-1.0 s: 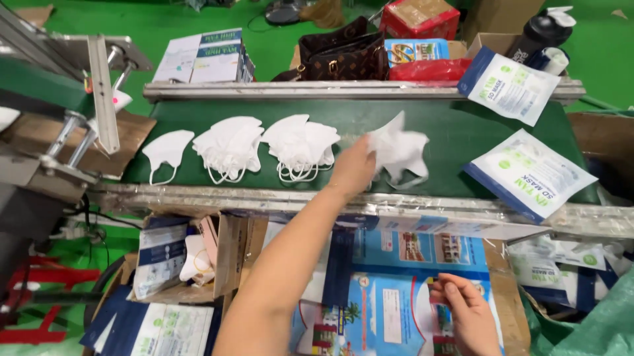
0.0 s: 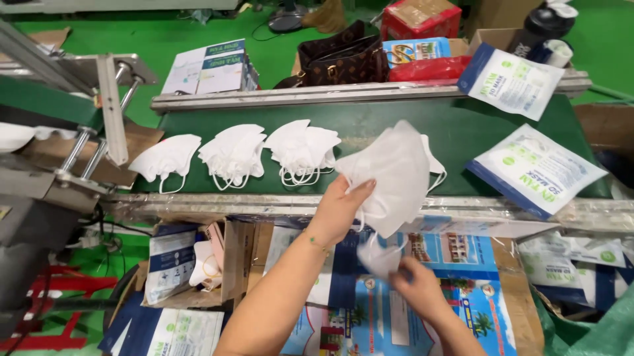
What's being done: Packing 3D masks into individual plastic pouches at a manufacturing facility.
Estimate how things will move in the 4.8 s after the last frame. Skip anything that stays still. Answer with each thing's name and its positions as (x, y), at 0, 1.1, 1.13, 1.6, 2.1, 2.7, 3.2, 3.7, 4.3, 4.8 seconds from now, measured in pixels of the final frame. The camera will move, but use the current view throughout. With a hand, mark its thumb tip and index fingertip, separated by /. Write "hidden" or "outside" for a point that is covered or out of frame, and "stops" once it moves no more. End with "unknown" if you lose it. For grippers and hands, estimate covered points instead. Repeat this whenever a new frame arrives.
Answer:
stack of white 3D masks: (388, 178) (396, 274) (393, 276) (405, 292) (435, 286) (385, 295) (477, 311) (378, 317) (372, 270) hidden
single white 3D mask: (431, 160) (431, 160) (431, 160) (406, 160) (426, 222) hidden hidden hidden hidden hidden
white and navy plastic pouch: (319, 271) (319, 271) (319, 271) (319, 271) (319, 271) (319, 271) (271, 257) (270, 252) (277, 252) (346, 321)
left hand: (372, 183)/(376, 170) (386, 297)/(393, 249) (386, 291)/(393, 246) (419, 198)/(421, 170) (400, 219)/(404, 218) (368, 303)/(375, 271) (337, 273)/(336, 254) (328, 257)/(322, 262) (352, 281)/(346, 280) (361, 311)/(357, 305)
right hand: (394, 280)/(395, 272) (396, 296)/(409, 261) (398, 293)/(406, 262) (416, 298)/(415, 287) (440, 294)/(435, 277) (381, 311)/(386, 280) (412, 289)/(408, 274) (386, 316)/(377, 298) (369, 289)/(366, 272) (374, 338)/(370, 334)

